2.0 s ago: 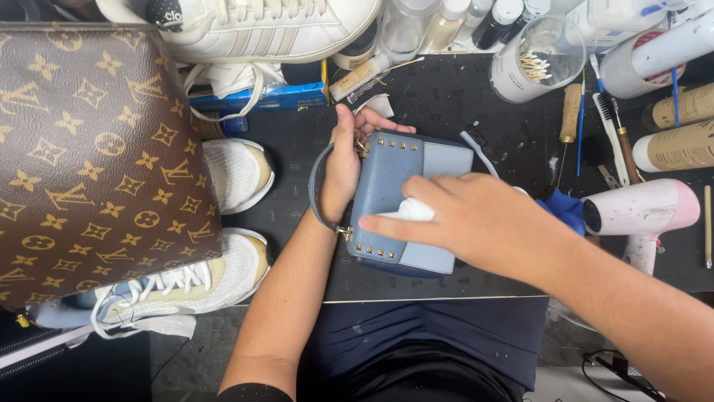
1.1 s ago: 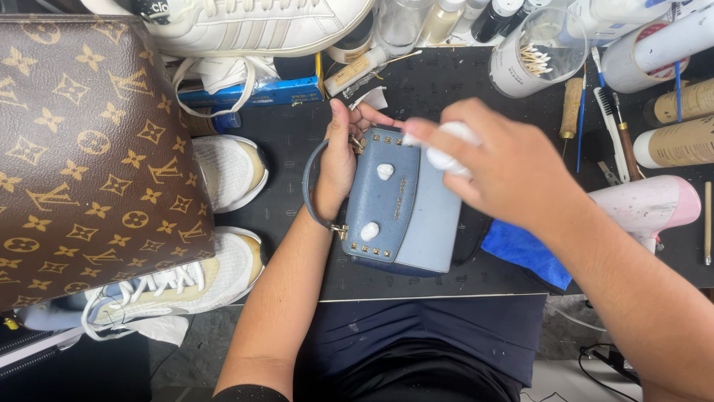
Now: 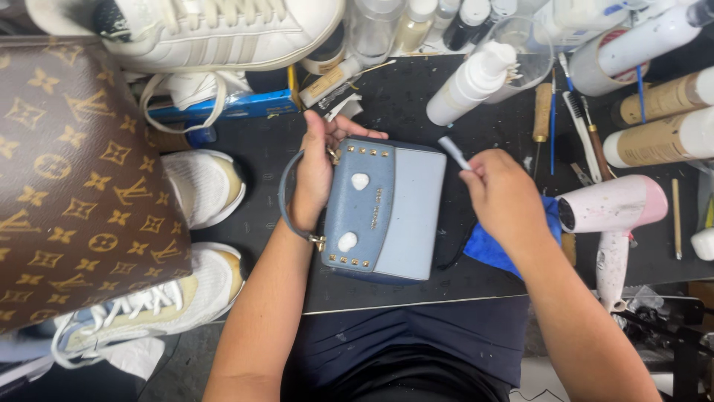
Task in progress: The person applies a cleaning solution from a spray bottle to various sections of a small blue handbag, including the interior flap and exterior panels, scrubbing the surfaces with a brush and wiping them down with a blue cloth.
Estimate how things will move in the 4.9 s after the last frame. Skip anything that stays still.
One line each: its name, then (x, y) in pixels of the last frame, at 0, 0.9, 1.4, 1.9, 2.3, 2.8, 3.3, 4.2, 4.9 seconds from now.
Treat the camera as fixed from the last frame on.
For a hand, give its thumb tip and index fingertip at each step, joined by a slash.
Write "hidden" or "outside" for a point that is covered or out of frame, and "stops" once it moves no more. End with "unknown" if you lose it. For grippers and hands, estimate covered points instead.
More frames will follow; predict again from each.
pale blue toothbrush: (460, 159) (381, 208) (389, 248) (374, 267) (389, 240) (383, 234) (395, 162) (406, 157) (397, 204)
right hand: (462, 174)/(473, 167) (412, 222)/(399, 205) (411, 255)/(398, 247) (406, 272)/(387, 259) (418, 240)/(410, 234) (400, 232)/(407, 235) (411, 169)/(417, 168) (422, 170)/(424, 161) (413, 215)/(412, 200)

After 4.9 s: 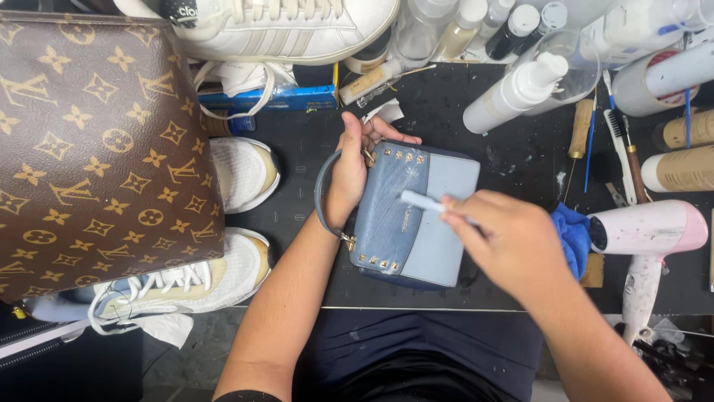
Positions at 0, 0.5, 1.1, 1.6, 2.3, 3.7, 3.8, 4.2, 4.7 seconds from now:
pale blue toothbrush: (440, 208) (413, 263) (421, 163) (420, 150) (406, 267) (411, 240) (410, 241) (393, 259) (438, 222)
left hand: (343, 115)/(394, 143) (346, 114)/(397, 142) (335, 127)/(396, 152) (328, 131)/(393, 151) (338, 125)/(396, 151) (343, 119)/(394, 146) stops
right hand: (447, 221)/(447, 206) (428, 271)/(421, 258) (426, 173)/(433, 168) (429, 160)/(438, 152) (425, 273)/(416, 263) (428, 252)/(419, 239) (422, 250)/(424, 245) (407, 272)/(392, 250) (449, 225)/(450, 224)

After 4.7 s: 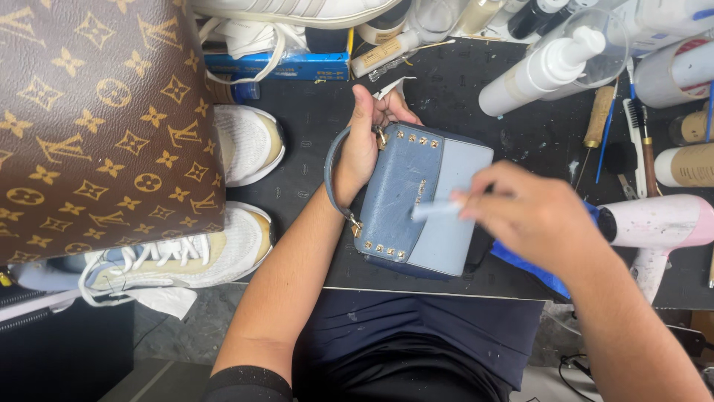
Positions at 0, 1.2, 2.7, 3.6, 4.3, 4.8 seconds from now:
small blue handbag: (424, 199) (427, 195) (423, 204) (439, 185) (444, 184) (436, 177)
pale blue toothbrush: (451, 208) (392, 247) (448, 186) (488, 188) (497, 168) (450, 220)
left hand: (355, 90)/(405, 125) (351, 87)/(409, 122) (355, 92)/(407, 126) (464, 83)/(481, 105) (438, 131)/(484, 99) (420, 119)/(478, 92)
right hand: (462, 212)/(463, 210) (416, 259)/(404, 237) (437, 197)/(445, 188) (511, 212)/(515, 186) (525, 189)/(524, 173) (475, 244)/(473, 229)

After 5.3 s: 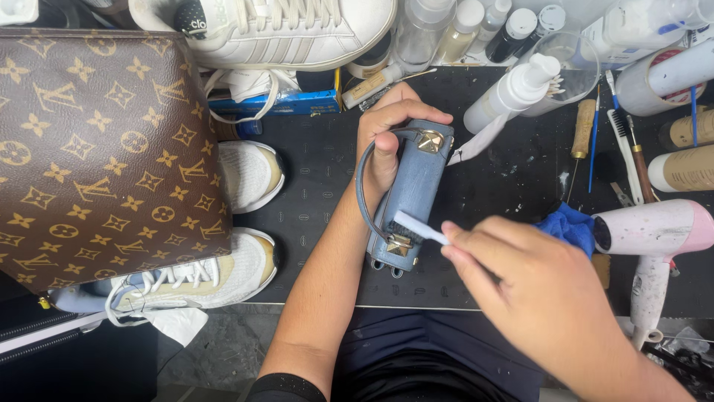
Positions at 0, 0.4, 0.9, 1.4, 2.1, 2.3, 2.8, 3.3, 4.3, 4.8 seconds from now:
small blue handbag: (411, 194) (402, 192) (389, 201) (403, 203) (403, 202) (404, 199) (400, 197) (410, 176) (385, 227) (411, 179)
pale blue toothbrush: (440, 237) (422, 231) (429, 215) (460, 162) (468, 192) (523, 175) (514, 181) hidden hidden hidden
blue cloth: (569, 228) (569, 228) (569, 228) (569, 228) (569, 228) (569, 228) (534, 236) (345, 213) (346, 156) (339, 226)
left hand: (377, 148)/(443, 118) (356, 142)/(433, 113) (313, 131)/(415, 127) (347, 101)/(431, 122) (382, 96)/(437, 119) (376, 94)/(431, 118) (363, 94)/(422, 117) (354, 90)/(424, 121) (365, 94)/(424, 105) (355, 96)/(416, 102)
right hand: (450, 258)/(450, 243) (432, 251)/(428, 234) (430, 226)/(430, 207) (461, 178)/(469, 161) (466, 206)/(467, 193) (510, 178)/(519, 158) (529, 270)/(535, 249) (375, 282)/(357, 254) (392, 193)/(376, 146) (394, 253)/(376, 229)

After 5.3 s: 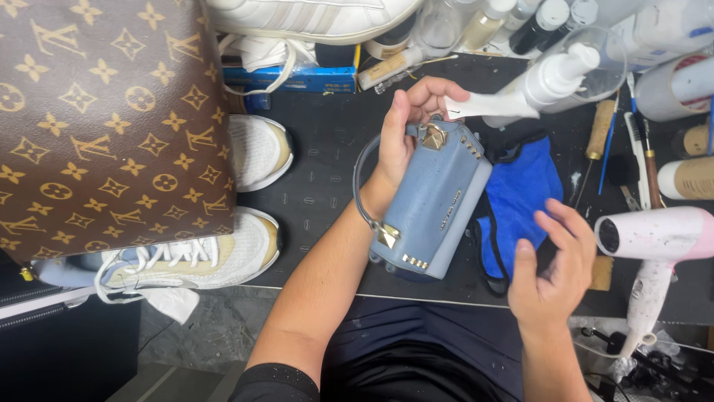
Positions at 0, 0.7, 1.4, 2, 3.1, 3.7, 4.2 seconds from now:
small blue handbag: (431, 199) (453, 220) (496, 200) (472, 180) (466, 187) (452, 202) (398, 232)
left hand: (394, 92)/(461, 104) (458, 142)/(474, 124) (486, 195)/(472, 150) (464, 153)/(459, 113) (462, 190)/(446, 108) (447, 166)/(430, 139) (316, 172)/(368, 164)
right hand: (523, 238)/(540, 217) (456, 256)/(472, 186) (546, 205)/(557, 145) (543, 199)/(558, 145) (457, 235)/(517, 188) (480, 237)/(507, 188) (458, 192)/(448, 159)

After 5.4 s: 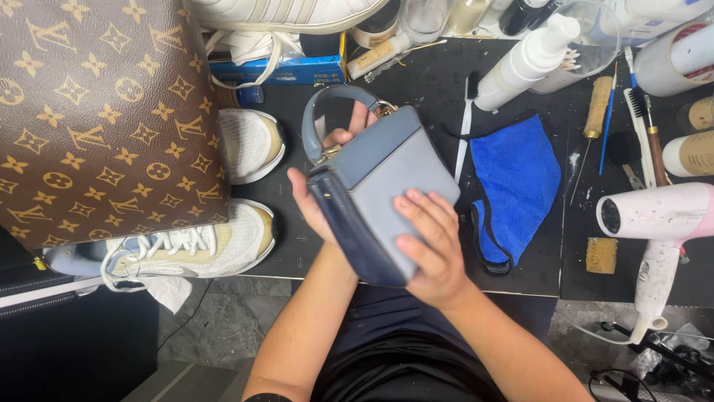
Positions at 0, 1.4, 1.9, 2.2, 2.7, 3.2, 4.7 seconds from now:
small blue handbag: (379, 195) (439, 177) (445, 182) (397, 172) (490, 221) outside outside
left hand: (293, 168)/(353, 125) (429, 206)/(384, 143) (395, 214)/(348, 158) (338, 198)/(318, 171) (464, 247)/(444, 175) outside outside
right hand: (380, 254)/(404, 236) (460, 196)/(473, 155) (502, 204)/(461, 169) (455, 222)/(475, 166) (532, 269)/(574, 214) (678, 325)/outside outside

